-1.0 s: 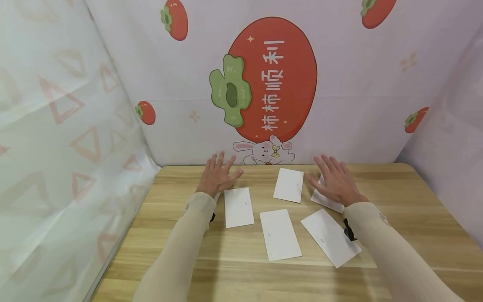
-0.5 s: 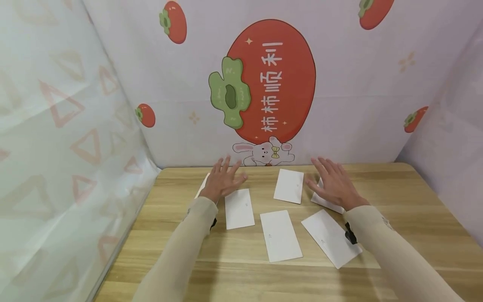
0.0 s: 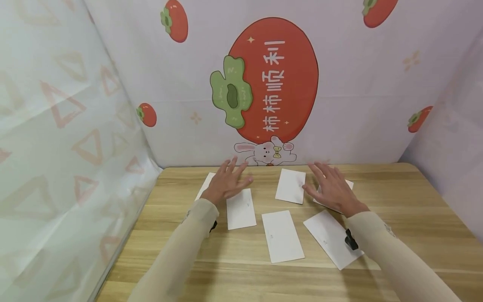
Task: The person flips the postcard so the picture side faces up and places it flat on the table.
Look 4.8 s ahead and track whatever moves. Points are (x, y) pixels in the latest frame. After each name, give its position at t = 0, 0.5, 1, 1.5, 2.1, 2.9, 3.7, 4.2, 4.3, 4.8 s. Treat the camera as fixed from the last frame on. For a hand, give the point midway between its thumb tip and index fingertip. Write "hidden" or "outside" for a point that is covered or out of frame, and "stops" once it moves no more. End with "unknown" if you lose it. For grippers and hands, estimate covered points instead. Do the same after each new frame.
left hand: (250, 171) (254, 175) (256, 182) (259, 187) (260, 195) (266, 209) (266, 217) (266, 220) stops
right hand: (309, 175) (307, 179) (303, 185) (299, 190) (294, 203) (289, 219) (285, 233) (284, 240) (284, 242) (284, 246)

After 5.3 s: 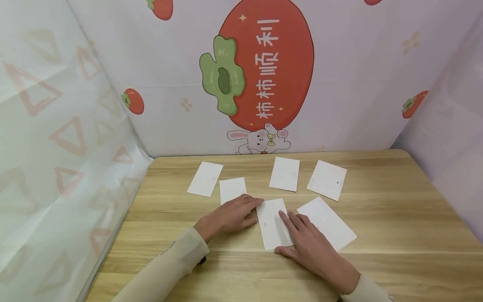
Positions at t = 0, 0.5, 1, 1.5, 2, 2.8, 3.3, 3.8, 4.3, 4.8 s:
postcard with dark green front and white back: (275, 224) (274, 224) (273, 223) (274, 222) (274, 223) (274, 216) (275, 213) stops
left hand: (261, 210) (262, 208) (263, 208) (261, 209) (260, 210) (259, 202) (257, 197) (257, 195) (259, 198) (257, 208)
right hand: (278, 232) (279, 231) (277, 229) (281, 230) (283, 231) (288, 226) (293, 222) (295, 217) (298, 227) (300, 222)

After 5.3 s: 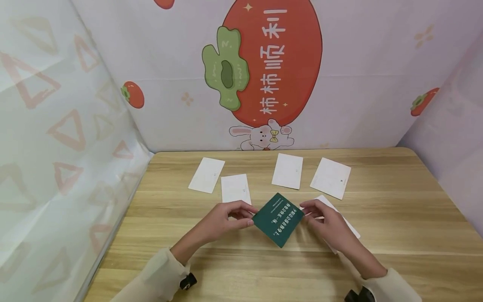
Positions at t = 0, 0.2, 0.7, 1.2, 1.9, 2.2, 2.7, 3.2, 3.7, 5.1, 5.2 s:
left hand: (256, 218) (257, 221) (257, 232) (259, 237) (260, 236) (260, 236) (260, 237) (267, 232) (281, 225) (302, 212) (304, 213)
right hand: (304, 214) (302, 210) (295, 207) (289, 202) (286, 199) (286, 199) (287, 199) (298, 202) (312, 211) (341, 231) (343, 232)

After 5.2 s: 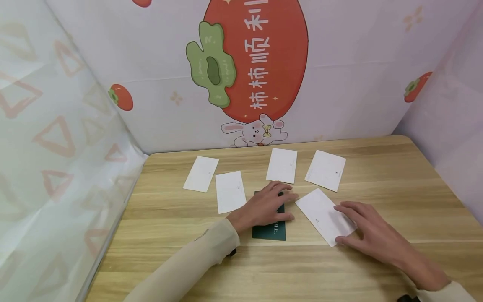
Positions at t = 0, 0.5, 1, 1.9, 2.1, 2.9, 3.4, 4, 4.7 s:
postcard with red front and white back: (326, 216) (326, 216) (326, 216) (325, 216) (326, 216) (326, 215) (325, 214) (319, 213) (321, 207)
left hand: (297, 208) (301, 207) (303, 208) (303, 207) (303, 206) (302, 205) (305, 204) (298, 201) (296, 194)
right hand: (336, 227) (342, 227) (340, 227) (340, 230) (341, 228) (340, 225) (340, 224) (337, 222) (343, 214)

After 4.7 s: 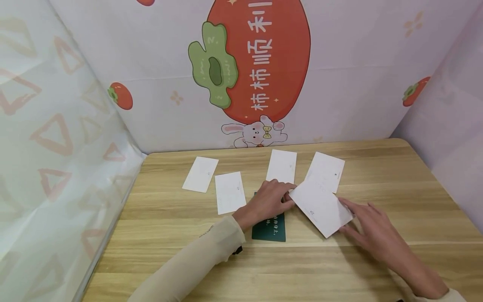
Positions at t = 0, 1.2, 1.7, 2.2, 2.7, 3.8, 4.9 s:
postcard with red front and white back: (321, 208) (322, 205) (324, 210) (322, 217) stops
left hand: (296, 196) (298, 198) (297, 203) (300, 210) (301, 213) (280, 203) (239, 190)
right hand: (343, 215) (354, 222) (352, 222) (345, 228) (343, 228) (324, 215) (265, 198)

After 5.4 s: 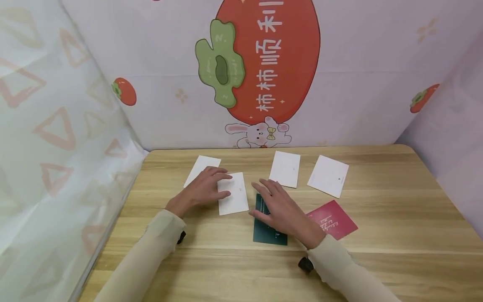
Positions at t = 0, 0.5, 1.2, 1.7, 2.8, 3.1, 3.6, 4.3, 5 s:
postcard with floral calligraphy front and white back: (232, 194) (232, 194) (232, 194) (232, 194) (232, 193) (232, 194) (233, 195) (230, 190) (233, 179)
left hand: (230, 187) (223, 183) (221, 182) (222, 182) (218, 176) (218, 176) (219, 178) (217, 181) (216, 180)
right hand: (251, 199) (239, 204) (236, 204) (237, 205) (239, 202) (238, 203) (240, 206) (242, 199) (245, 187)

